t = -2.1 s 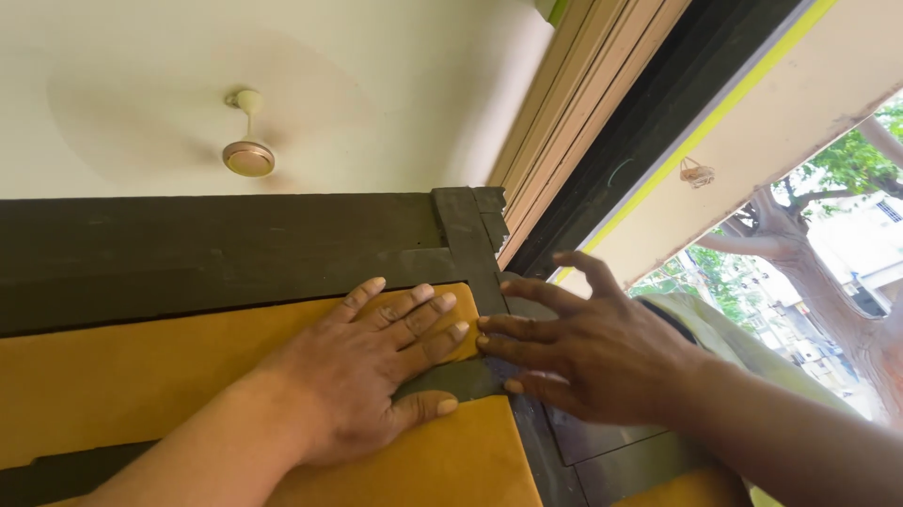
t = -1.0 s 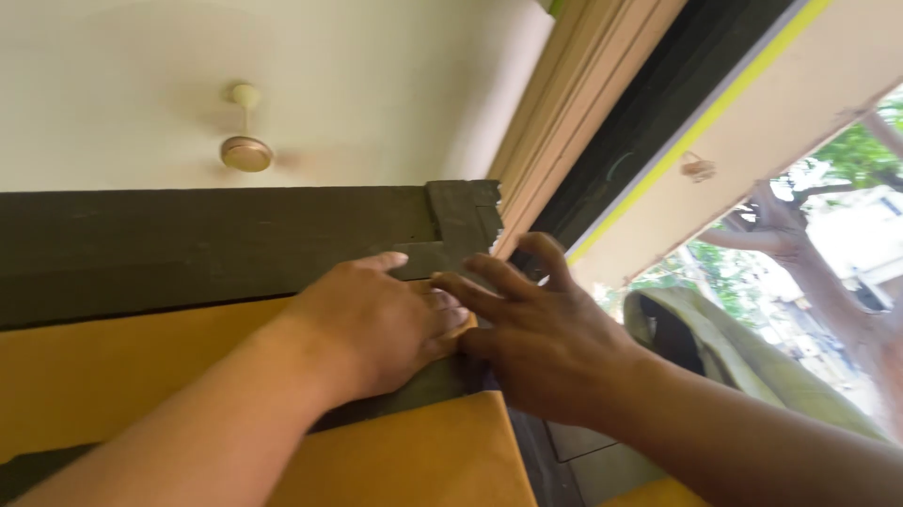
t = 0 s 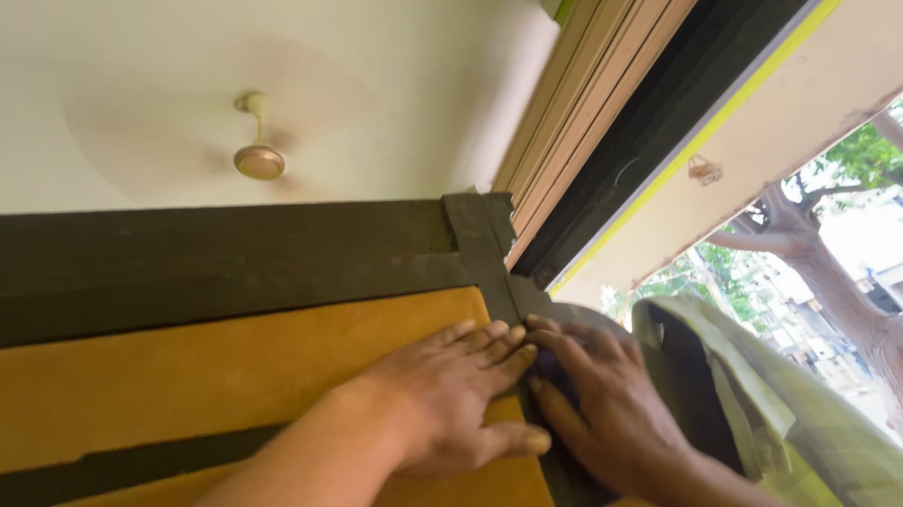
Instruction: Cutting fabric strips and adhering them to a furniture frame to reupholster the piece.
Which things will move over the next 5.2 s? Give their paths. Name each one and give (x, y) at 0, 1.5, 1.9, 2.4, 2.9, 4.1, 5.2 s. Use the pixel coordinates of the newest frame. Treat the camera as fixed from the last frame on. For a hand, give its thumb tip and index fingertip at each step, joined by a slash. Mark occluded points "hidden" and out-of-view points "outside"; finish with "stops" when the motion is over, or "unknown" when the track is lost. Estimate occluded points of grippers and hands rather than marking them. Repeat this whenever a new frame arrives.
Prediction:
narrow mustard-yellow fabric strip: (205, 373) (269, 365) (277, 362) (241, 365) (200, 365) (191, 358) (110, 383)
left hand: (530, 435)/(517, 337) (480, 345)/(475, 349) (476, 350)/(483, 331) (434, 345)/(442, 343) (397, 354)/(434, 348) (397, 356)/(438, 348) (350, 359)/(373, 338)
right hand: (539, 398)/(527, 333) (547, 381)/(537, 337) (540, 382)/(531, 337) (535, 385)/(492, 341) (526, 374)/(490, 319) (522, 360)/(479, 343) (486, 363)/(440, 346)

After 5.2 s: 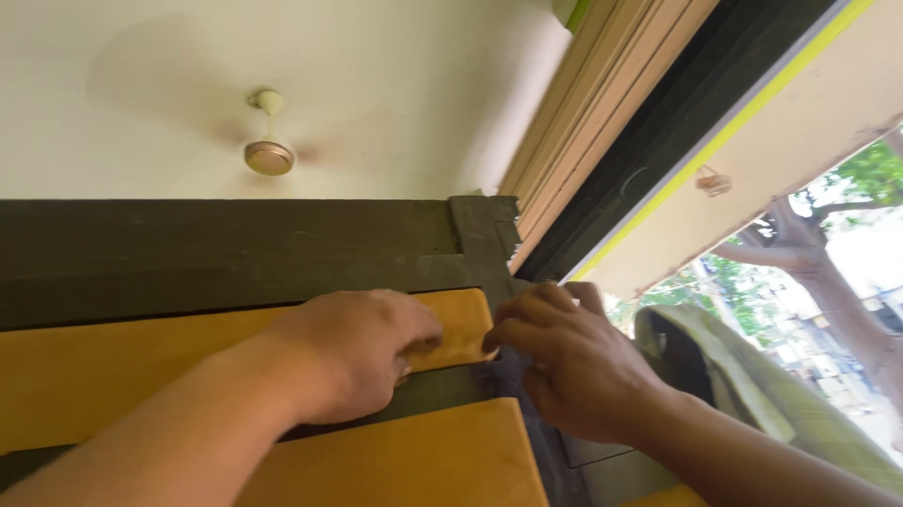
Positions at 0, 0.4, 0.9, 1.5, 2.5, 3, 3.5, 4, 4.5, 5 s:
narrow mustard-yellow fabric strip: (190, 359) (165, 361) (143, 359) (153, 342) (68, 335) (81, 328) (79, 334) (83, 344) (73, 340) (74, 337)
left hand: (407, 357)/(427, 339) (373, 378)/(388, 324) (368, 359)/(387, 317) (362, 352)/(391, 302) (261, 367)/(295, 332) (246, 348)/(295, 324) (231, 360)/(298, 327) (232, 357)/(309, 323) (220, 360)/(301, 327) (149, 378)/(202, 350)
right hand: (539, 372)/(493, 352) (427, 365)/(423, 335) (417, 356)/(421, 334) (418, 352)/(417, 311) (316, 358)/(334, 327) (314, 352)/(312, 337) (377, 372)/(325, 365) (433, 369)/(383, 357) (433, 385)/(391, 359) (292, 353)/(288, 337)

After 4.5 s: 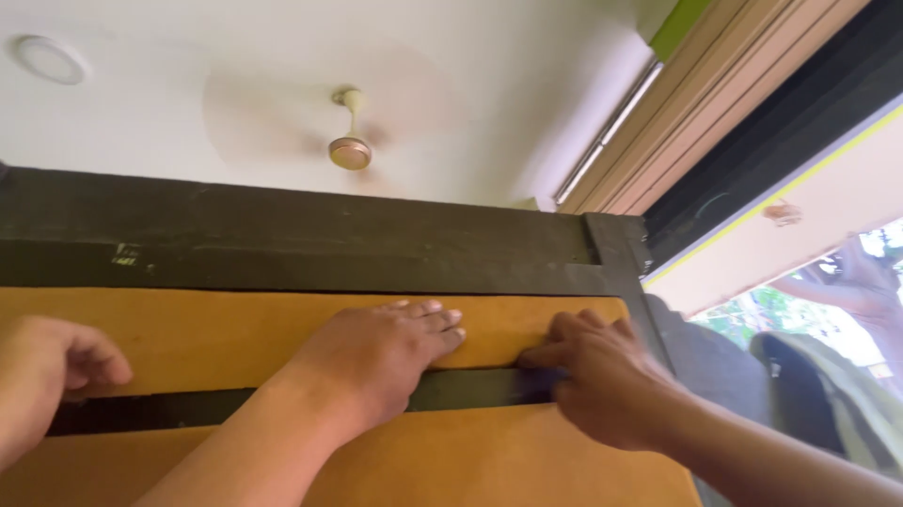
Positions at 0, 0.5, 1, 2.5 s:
narrow mustard-yellow fabric strip: (282, 335) (290, 333) (305, 335) (265, 327)
left hand: (399, 358)/(458, 333) (348, 371)/(379, 348) (320, 362)/(349, 337) (193, 362)/(216, 332)
right hand: (577, 391)/(528, 365) (465, 356)/(454, 342) (383, 369)/(396, 345) (262, 364)/(271, 340)

